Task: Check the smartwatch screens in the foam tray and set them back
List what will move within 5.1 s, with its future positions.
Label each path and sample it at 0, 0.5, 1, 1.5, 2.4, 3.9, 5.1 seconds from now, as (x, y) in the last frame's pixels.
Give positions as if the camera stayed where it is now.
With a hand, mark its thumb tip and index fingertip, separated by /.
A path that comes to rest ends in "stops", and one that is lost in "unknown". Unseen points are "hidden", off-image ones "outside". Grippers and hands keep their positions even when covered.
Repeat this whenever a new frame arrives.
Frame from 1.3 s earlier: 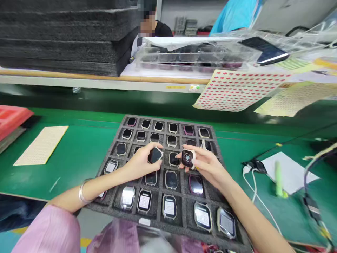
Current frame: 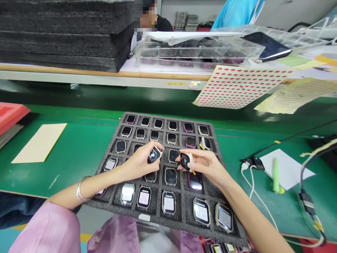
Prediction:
silver smartwatch: (154, 155) (154, 155) (151, 154) (155, 155) (161, 156) (162, 161) (155, 157)
silver smartwatch: (186, 161) (187, 159) (194, 162) (187, 164) (187, 160) (220, 189) (215, 190)
purple smartwatch: (195, 181) (195, 181) (195, 181) (195, 181) (195, 181) (195, 181) (181, 150)
left hand: (159, 160)/(163, 149) (159, 160)/(163, 149) (155, 159)/(161, 147) (163, 164)/(164, 147) (164, 163)/(167, 149) (164, 173)/(167, 155) (162, 163)/(163, 148)
right hand: (188, 165)/(180, 151) (189, 163)/(181, 149) (199, 165)/(189, 150) (191, 163)/(178, 150) (180, 169)/(180, 151) (216, 188)/(208, 176) (186, 151)/(177, 140)

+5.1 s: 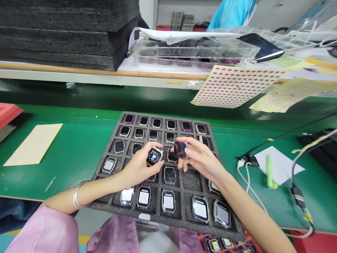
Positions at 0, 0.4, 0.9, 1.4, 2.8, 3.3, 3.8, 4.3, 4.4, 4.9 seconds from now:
purple smartwatch: (181, 149) (182, 155) (181, 159) (180, 162) (177, 160) (179, 154) (177, 155) (179, 161) (180, 160) (180, 163)
left hand: (162, 162)/(163, 147) (162, 161)/(163, 148) (160, 165)/(164, 153) (159, 166)/(164, 156) (161, 162)/(164, 151) (162, 160)/(164, 146) (164, 162)/(164, 147) (161, 162)/(163, 152) (162, 162)/(163, 151) (160, 164)/(163, 154)
right hand: (185, 149)/(176, 139) (188, 156)/(176, 143) (184, 162)/(175, 148) (183, 167)/(175, 152) (179, 162)/(172, 149) (181, 155)/(174, 142) (182, 156)/(175, 139) (181, 163)/(174, 150) (182, 162)/(175, 149) (183, 166)/(175, 153)

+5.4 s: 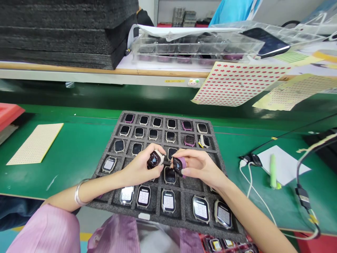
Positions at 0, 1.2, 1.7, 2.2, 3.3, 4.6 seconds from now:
silver smartwatch: (154, 160) (153, 156) (156, 151) (160, 153) (155, 159) (130, 167)
purple smartwatch: (179, 165) (179, 164) (177, 157) (180, 156) (192, 178) (190, 179)
silver smartwatch: (170, 176) (170, 176) (170, 176) (170, 176) (170, 176) (168, 163)
left hand: (160, 166)/(163, 155) (158, 162)/(161, 152) (162, 158)/(162, 142) (160, 158)/(165, 145) (162, 158)/(162, 151) (140, 172)/(139, 158)
right hand: (181, 171)/(175, 156) (181, 169)/(175, 153) (181, 152)/(171, 143) (182, 152)/(175, 141) (193, 186)/(182, 166) (170, 163)/(162, 146)

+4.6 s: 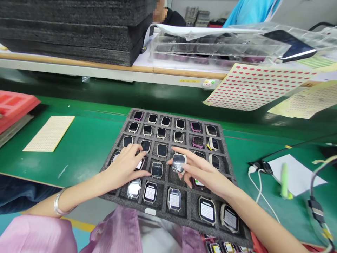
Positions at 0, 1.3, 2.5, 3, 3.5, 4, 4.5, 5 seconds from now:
silver smartwatch: (179, 162) (185, 159) (187, 164) (187, 163) (188, 163) (186, 157) (182, 159) (184, 159)
silver smartwatch: (156, 169) (162, 154) (162, 157) (162, 156) (160, 155) (164, 153) (166, 154) (167, 154)
left hand: (148, 170)/(147, 155) (167, 159)/(170, 143) (166, 163)/(171, 151) (165, 161)/(171, 149) (162, 160)/(168, 148) (169, 164)/(170, 145) (167, 165)/(170, 146) (168, 158)/(171, 147)
right hand: (181, 162)/(172, 146) (187, 160)/(177, 147) (187, 166)/(177, 152) (186, 165)/(177, 152) (187, 165)/(178, 152) (183, 170)/(177, 147) (183, 170)/(176, 145) (180, 169)/(181, 151)

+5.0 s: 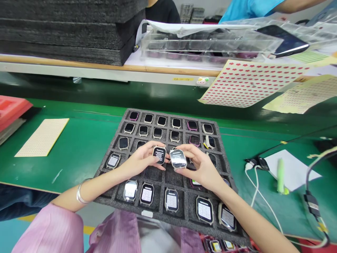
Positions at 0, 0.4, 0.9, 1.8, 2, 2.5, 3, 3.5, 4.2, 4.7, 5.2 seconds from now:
silver smartwatch: (178, 159) (178, 157) (181, 159) (173, 173) (176, 202) stops
silver smartwatch: (159, 155) (158, 155) (158, 157) (157, 170) (151, 197) stops
silver smartwatch: (124, 143) (124, 143) (124, 143) (124, 143) (124, 143) (122, 150) (118, 161) (150, 146) (154, 154) (152, 155) (150, 153)
silver smartwatch: (212, 160) (212, 160) (212, 160) (212, 160) (212, 160) (216, 168) (222, 184) (185, 149) (186, 157) (186, 160) (186, 160)
grey foam compartment tray: (165, 167) (165, 167) (165, 167) (165, 167) (165, 167) (164, 172) (165, 187) stops
left hand: (163, 159)/(166, 146) (164, 153)/(165, 146) (163, 156)/(166, 149) (156, 180)/(164, 164) (143, 155)/(146, 149) (126, 147)/(122, 142) (124, 157)/(121, 154) (159, 141)/(158, 134) (157, 158)/(159, 149) (153, 160)/(156, 152) (151, 159)/(154, 151)
right hand: (176, 168)/(176, 150) (178, 171)/(178, 148) (178, 158)/(182, 151) (178, 180)/(173, 162) (205, 160)/(202, 157) (208, 163)/(210, 160) (217, 183)/(216, 180) (189, 148)/(180, 134) (188, 158)/(177, 145) (186, 163)/(179, 149) (186, 164)/(178, 150)

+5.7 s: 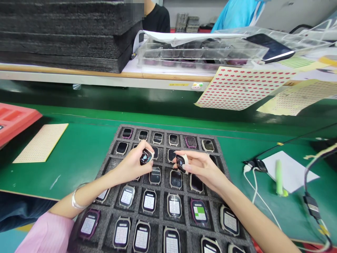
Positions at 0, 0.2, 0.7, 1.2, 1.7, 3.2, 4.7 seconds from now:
left hand: (149, 161)/(151, 154) (148, 159)/(149, 153) (149, 158)/(149, 151) (155, 156)/(157, 144) (154, 155)/(159, 148) (152, 163)/(157, 153) (151, 159)/(155, 148)
right hand: (183, 165)/(175, 152) (182, 165)/(175, 152) (182, 165)/(176, 152) (183, 157)/(174, 148) (180, 161)/(173, 147) stops

